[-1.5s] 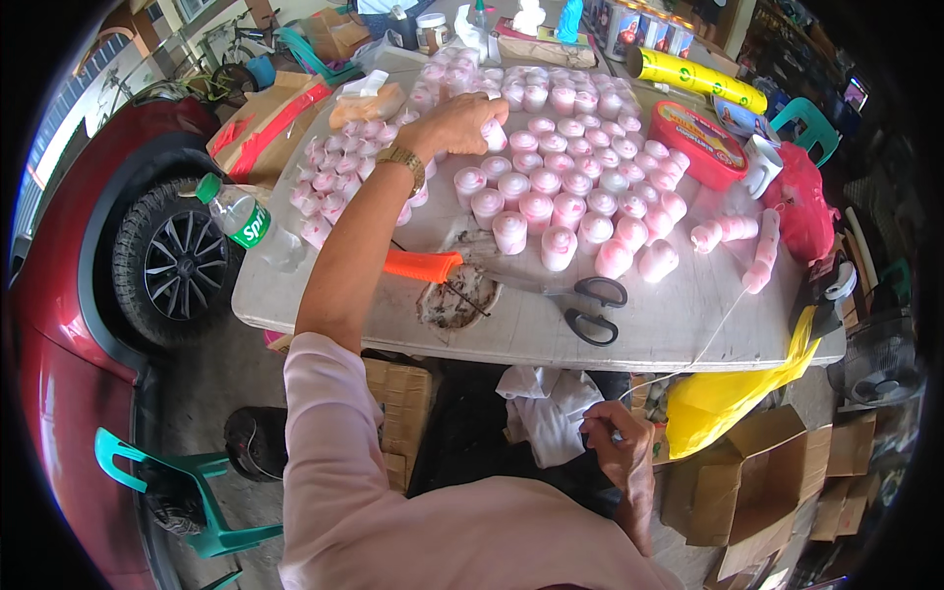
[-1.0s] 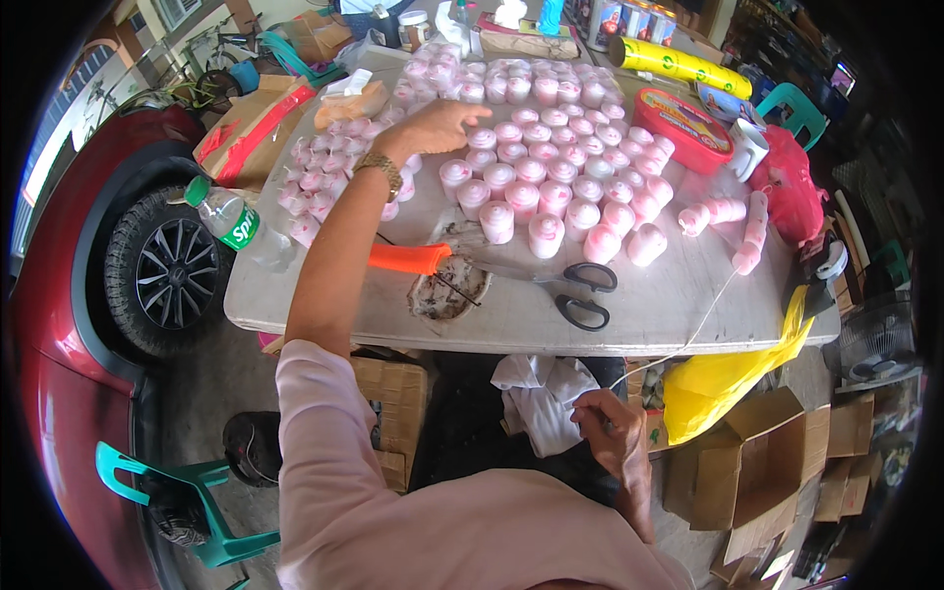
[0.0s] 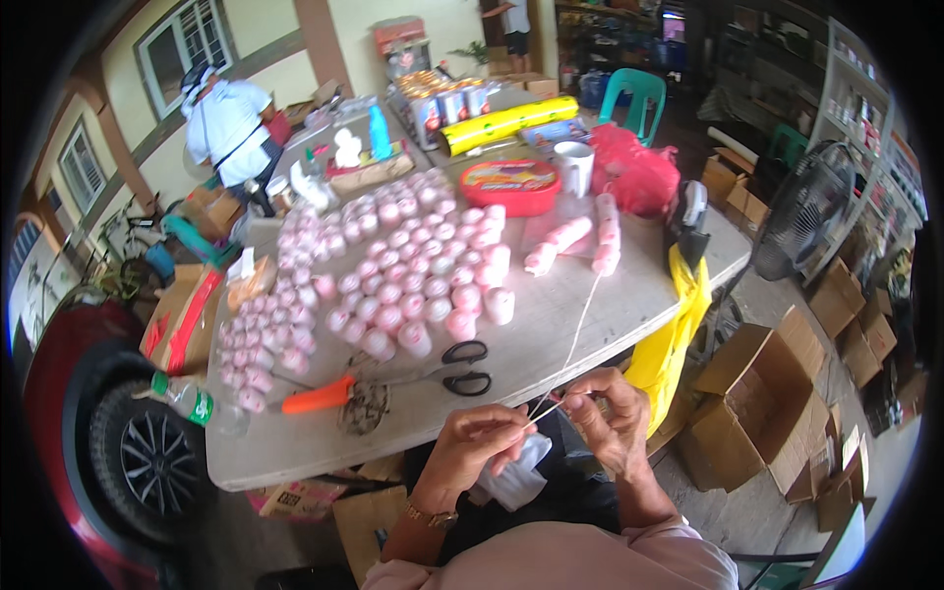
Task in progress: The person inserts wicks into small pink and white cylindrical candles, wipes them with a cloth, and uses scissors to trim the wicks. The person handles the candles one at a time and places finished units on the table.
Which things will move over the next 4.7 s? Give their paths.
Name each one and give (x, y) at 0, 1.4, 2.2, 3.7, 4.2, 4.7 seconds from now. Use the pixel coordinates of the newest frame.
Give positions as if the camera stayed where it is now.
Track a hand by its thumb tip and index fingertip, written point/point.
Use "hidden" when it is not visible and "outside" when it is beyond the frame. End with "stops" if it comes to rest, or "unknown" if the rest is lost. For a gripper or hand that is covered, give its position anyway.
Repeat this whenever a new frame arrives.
small pink and white candle: (605, 261) (605, 261) (605, 261) (605, 261) (607, 238) (520, 401)
long white wick string: (575, 339) (583, 342) (581, 341) (552, 353) (618, 338) (568, 324)
left hand: (522, 427)/(535, 425) (546, 397)/(545, 389) (547, 402)/(543, 397) (499, 368)/(502, 365) (617, 270)/(613, 247) (521, 402)/(528, 372)
right hand: (569, 397)/(574, 394) (561, 401)/(567, 390) (556, 393)/(560, 385) (553, 406)/(538, 389) (646, 367)/(634, 362) (558, 393)/(536, 378)

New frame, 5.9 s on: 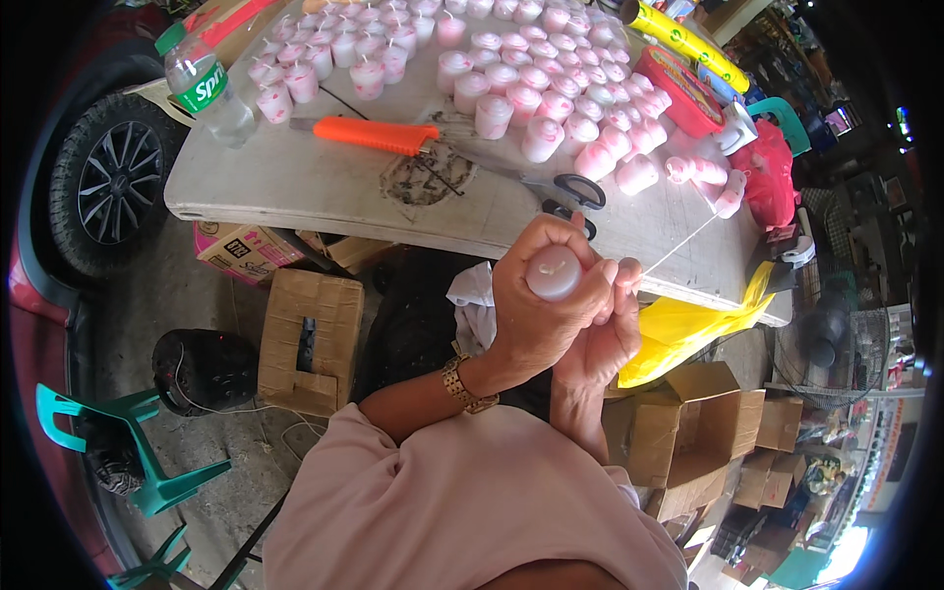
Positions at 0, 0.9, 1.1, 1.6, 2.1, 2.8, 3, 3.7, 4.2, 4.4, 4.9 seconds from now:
small pink and white candle: (553, 273) (575, 266) (576, 269) (575, 255) (537, 254) (589, 330) (598, 345) (521, 328) (492, 331) (483, 325) (482, 289)
long white wick string: (673, 249) (676, 261) (678, 260) (681, 254) (635, 241) (655, 264) (661, 262) (647, 235) (639, 246) (626, 230) (617, 225)
white cloth: (474, 307) (474, 307) (474, 307) (474, 307) (507, 361) (498, 357) (501, 353) (546, 333) (518, 334) (519, 332) (552, 332)
left hand: (607, 267)/(584, 260) (611, 276)/(593, 270) (608, 278)/(591, 274) (609, 275)/(590, 266) (589, 271)/(585, 240) (599, 384)/(611, 378) (603, 361)/(620, 346) (565, 331)/(539, 324) (541, 344)/(509, 287) (532, 343)/(503, 277) (549, 281)/(518, 258)
right hand: (631, 283)/(623, 279) (620, 285)/(608, 316) (612, 285)/(608, 319) (602, 286)/(610, 313) (531, 341)/(534, 334) (563, 348)/(546, 330) (552, 332)/(540, 308) (564, 311)/(556, 280) (536, 303)/(507, 279) (522, 308)/(515, 274) (546, 299)/(548, 260)

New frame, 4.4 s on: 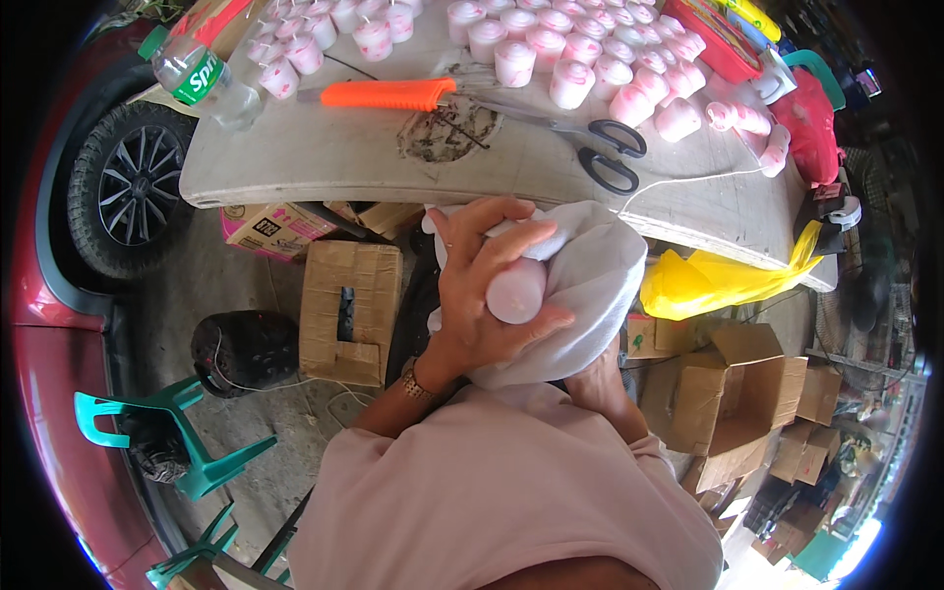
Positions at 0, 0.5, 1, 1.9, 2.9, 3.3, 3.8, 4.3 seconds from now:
small pink and white candle: (516, 291) (522, 248) (564, 249) (587, 253) (592, 252) (579, 240) (562, 224) (508, 243)
long white wick string: (671, 180) (676, 174) (708, 177) (714, 198) (682, 205) (689, 203) (698, 200) (719, 197)
white cloth: (561, 292) (590, 293) (621, 287) (624, 293) (586, 318) stops
black-handled scissors: (572, 134) (572, 134) (572, 134) (572, 134) (572, 134) (572, 134) (572, 134) (547, 134)
left hand: (573, 307)/(538, 235) (589, 237)/(553, 212) (626, 238)/(603, 244) (643, 247)/(625, 256) (573, 225)/(594, 252) (575, 219)/(582, 190) (562, 231)/(538, 152) (546, 250)/(499, 158)
right hand: (562, 268)/(553, 230) (587, 257)/(588, 214) (605, 251)/(597, 212) (623, 257)/(609, 224) (685, 289)/(686, 276) (601, 160)/(579, 131) (545, 252)/(550, 199) (558, 179)/(554, 138)

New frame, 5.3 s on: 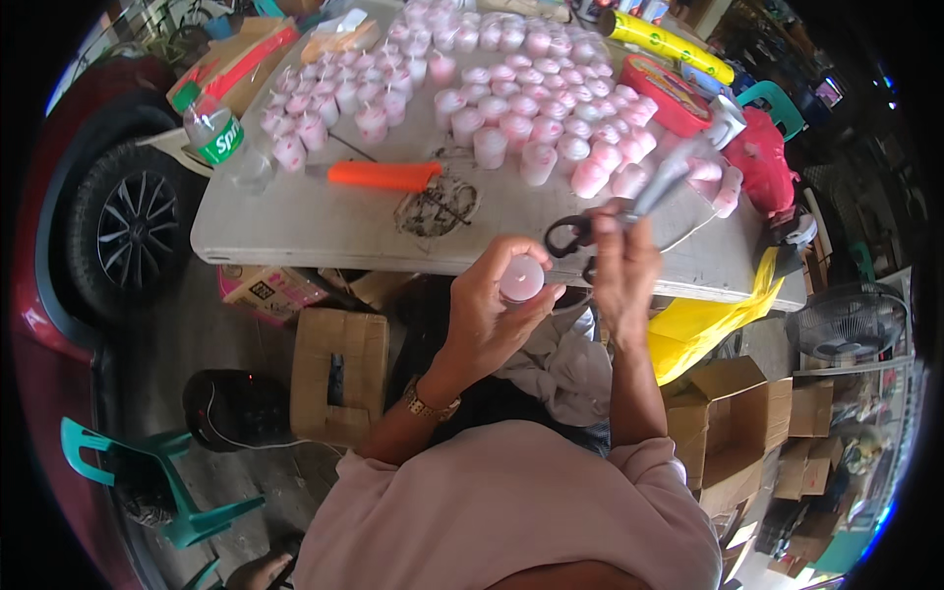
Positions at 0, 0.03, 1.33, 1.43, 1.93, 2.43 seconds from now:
small pink and white candle: (521, 277) (521, 279) (542, 288) (522, 293) (475, 348) hidden
long white wick string: (684, 236) (686, 234) (678, 239) (677, 239) (627, 264) (639, 257)
black-handled scissors: (627, 217) (643, 221) (642, 266) (651, 267) (521, 374) (553, 386)
left hand: (549, 291)/(533, 254) (552, 290)/(535, 254) (562, 286)/(546, 265) (544, 297)/(531, 267) (478, 360)/(474, 328) (537, 328)/(537, 303)
right hand: (598, 218)/(596, 210) (612, 222)/(609, 212) (604, 266)/(603, 256) (624, 275)/(613, 269) (535, 414)/(502, 396) (575, 417)/(521, 399)

